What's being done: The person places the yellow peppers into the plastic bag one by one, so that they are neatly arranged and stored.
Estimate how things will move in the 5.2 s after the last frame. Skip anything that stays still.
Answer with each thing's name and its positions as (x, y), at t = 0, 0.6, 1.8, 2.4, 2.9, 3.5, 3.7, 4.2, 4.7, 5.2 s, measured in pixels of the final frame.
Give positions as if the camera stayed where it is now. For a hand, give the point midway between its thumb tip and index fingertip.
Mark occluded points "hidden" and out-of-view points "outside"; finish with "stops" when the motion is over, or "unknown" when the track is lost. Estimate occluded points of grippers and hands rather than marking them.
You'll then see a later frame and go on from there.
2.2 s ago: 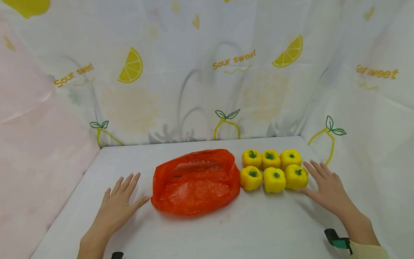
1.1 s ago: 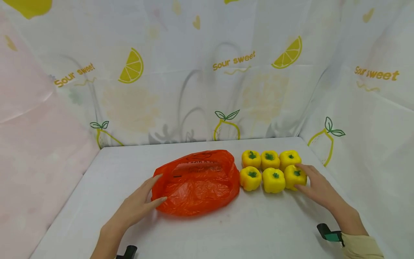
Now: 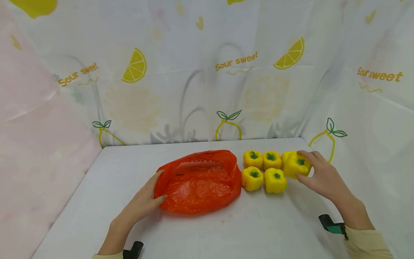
yellow bell pepper: (297, 166) (280, 156) (201, 162) (185, 166) stops
right hand: (296, 165) (277, 156) (196, 162) (181, 165) (182, 165) (184, 165) (189, 165) (209, 165) (227, 168) (242, 175)

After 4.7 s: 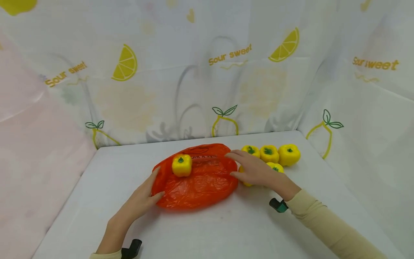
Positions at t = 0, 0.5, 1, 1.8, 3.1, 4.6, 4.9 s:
yellow bell pepper: (247, 176) (247, 176) (247, 178) (243, 165) (207, 160) (199, 163) (199, 163)
right hand: (224, 165) (240, 172) (242, 176) (238, 163) (201, 159) (214, 151) (227, 148)

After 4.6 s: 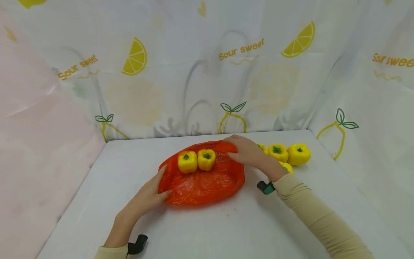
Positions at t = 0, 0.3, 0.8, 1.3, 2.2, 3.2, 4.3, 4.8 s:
yellow bell pepper: (261, 150) (261, 150) (261, 150) (255, 156) (252, 155) (227, 147) (222, 159) (223, 159)
right hand: (222, 148) (235, 146) (249, 151) (251, 151) (247, 153) (223, 146) (217, 158) (218, 157)

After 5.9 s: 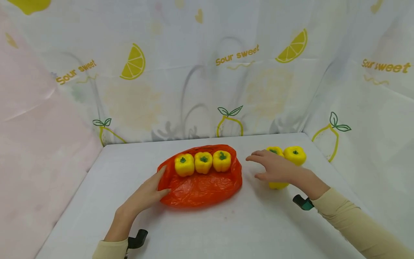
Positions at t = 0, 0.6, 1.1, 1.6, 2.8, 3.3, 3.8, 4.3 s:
yellow bell pepper: (278, 180) (278, 180) (277, 179) (266, 171) (225, 170) (206, 177) (186, 181) (183, 182)
right hand: (248, 169) (266, 175) (270, 177) (260, 168) (218, 168) (199, 177) (180, 180) (178, 182)

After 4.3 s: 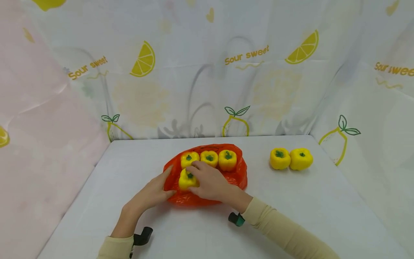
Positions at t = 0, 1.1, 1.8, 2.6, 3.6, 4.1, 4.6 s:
yellow bell pepper: (280, 158) (280, 158) (280, 158) (279, 161) (258, 161) (243, 158) (230, 167)
right hand: (184, 180) (249, 154) (272, 157) (273, 160) (251, 160) (237, 158) (224, 167)

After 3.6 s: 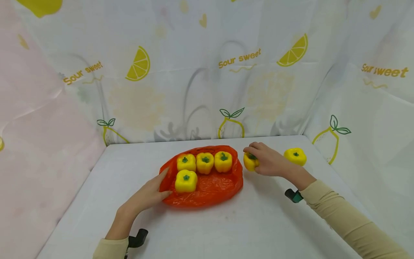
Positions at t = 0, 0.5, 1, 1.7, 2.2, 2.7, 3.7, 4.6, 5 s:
yellow bell pepper: (252, 161) (237, 159) (225, 167) (208, 178) stops
right hand: (246, 160) (232, 159) (219, 168) (203, 179) (200, 181) (207, 179) (261, 158) (287, 158) (287, 158)

